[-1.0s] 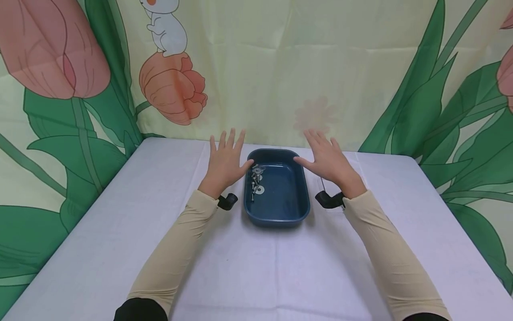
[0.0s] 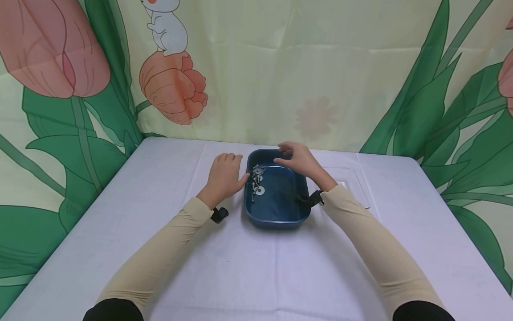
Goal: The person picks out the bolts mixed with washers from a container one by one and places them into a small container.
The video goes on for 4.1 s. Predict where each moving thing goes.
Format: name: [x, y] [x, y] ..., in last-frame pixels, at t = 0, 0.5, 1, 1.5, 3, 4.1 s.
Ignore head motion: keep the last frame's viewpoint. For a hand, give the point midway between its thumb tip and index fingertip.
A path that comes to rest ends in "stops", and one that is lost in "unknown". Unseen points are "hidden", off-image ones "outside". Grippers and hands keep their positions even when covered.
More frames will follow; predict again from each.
left hand: [246, 165] [247, 175] [249, 178] stops
right hand: [279, 153] [270, 160] [266, 165] [266, 169] [261, 178] [260, 176]

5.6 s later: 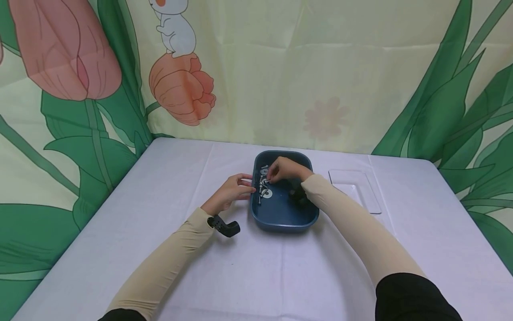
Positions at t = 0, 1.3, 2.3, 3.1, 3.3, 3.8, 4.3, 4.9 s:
silver hex bolt: [266, 181] [269, 168] [286, 158] [321, 155] [328, 157] [348, 165] [353, 179] [356, 179]
right hand: [271, 181] [275, 169] [292, 157] [327, 156] [334, 158] [354, 167] [359, 177] [360, 174]

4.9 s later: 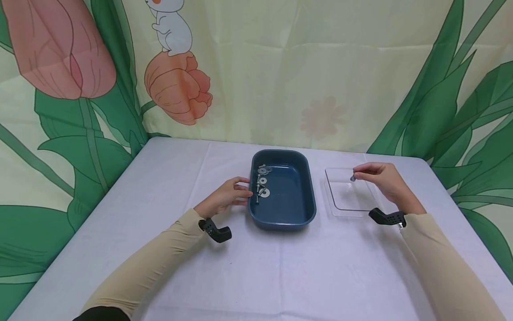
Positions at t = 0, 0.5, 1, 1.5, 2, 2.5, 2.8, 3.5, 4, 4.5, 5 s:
silver hex bolt: [353, 177] [348, 188] stops
right hand: [357, 173] [358, 170] [356, 167] [348, 160] [317, 158] [287, 163] [277, 172] [266, 189] [262, 193] [263, 194] [259, 196]

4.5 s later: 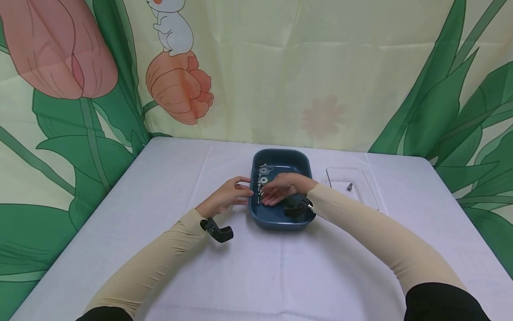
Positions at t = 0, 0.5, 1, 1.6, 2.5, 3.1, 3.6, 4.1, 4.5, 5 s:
silver hex bolt: [259, 199] [259, 199] [256, 197] [257, 194] [257, 184] [260, 173] [264, 168] [276, 167] [293, 165] [315, 161]
right hand: [264, 193] [259, 196] [256, 195] [257, 192] [260, 181] [263, 170] [268, 165] [280, 166] [298, 165] [317, 163]

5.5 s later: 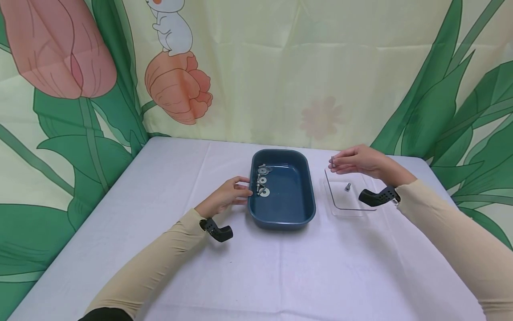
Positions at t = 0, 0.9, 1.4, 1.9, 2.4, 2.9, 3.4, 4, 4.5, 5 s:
silver hex bolt: [331, 162] [349, 169] [354, 173] [340, 211] [340, 211] [340, 211] [340, 211] [340, 211] hidden hidden
right hand: [333, 164] [356, 168] [359, 172] [363, 173] [360, 171] [352, 169] [336, 165] [300, 171] [282, 176] [273, 180]

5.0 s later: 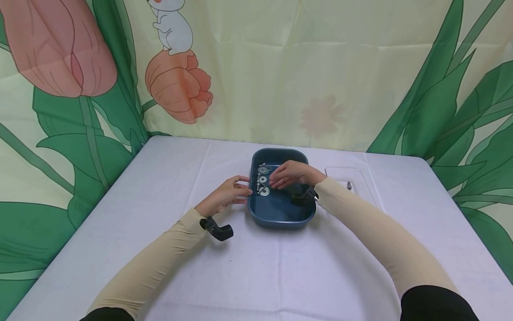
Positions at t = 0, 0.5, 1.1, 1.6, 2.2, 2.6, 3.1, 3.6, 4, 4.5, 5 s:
silver hex bolt: [258, 189] [258, 189] [258, 189] [258, 189] [258, 189] [256, 190] [255, 190] [256, 187] [257, 183] [259, 177] [265, 170]
right hand: [273, 180] [268, 182] [261, 188] [263, 190] [260, 189] [259, 189] [257, 187] [257, 183] [258, 178] [261, 171] [267, 167]

